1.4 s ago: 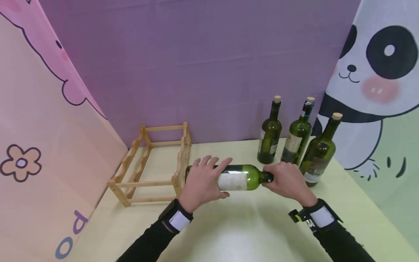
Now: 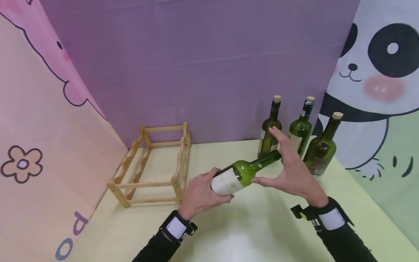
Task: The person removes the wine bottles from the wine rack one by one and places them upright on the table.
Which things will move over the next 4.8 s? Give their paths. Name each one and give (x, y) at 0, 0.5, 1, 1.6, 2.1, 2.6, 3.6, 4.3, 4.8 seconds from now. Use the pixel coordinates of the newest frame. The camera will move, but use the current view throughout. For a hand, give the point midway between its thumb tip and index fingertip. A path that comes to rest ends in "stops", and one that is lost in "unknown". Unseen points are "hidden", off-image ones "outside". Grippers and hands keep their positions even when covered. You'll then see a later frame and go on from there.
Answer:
green wine bottle with white and grey label: (233, 178) (231, 175) (231, 178) (236, 182) (236, 183) (237, 181) (254, 173) (268, 165) (278, 159)
left hand: (229, 185) (231, 187) (236, 188) (241, 189) (242, 190) (241, 188) (205, 168) (184, 175) (179, 180)
right hand: (263, 156) (260, 152) (248, 142) (225, 147) (233, 162) (235, 159) (252, 152) (267, 144) (276, 136)

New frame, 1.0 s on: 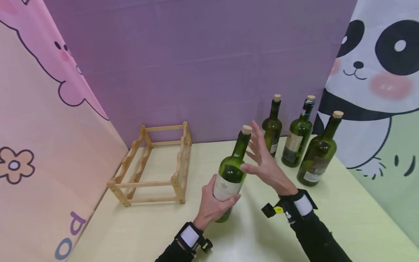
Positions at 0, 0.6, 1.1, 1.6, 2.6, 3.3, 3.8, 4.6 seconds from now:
green wine bottle with white and grey label: (230, 178) (235, 182) (236, 182) (237, 181) (253, 173) (268, 165) (278, 158) (285, 150)
left hand: (236, 187) (241, 189) (242, 190) (241, 188) (205, 168) (184, 174) (179, 179) (178, 179)
right hand: (247, 141) (224, 146) (232, 162) (235, 159) (252, 152) (267, 143) (275, 135) (283, 128)

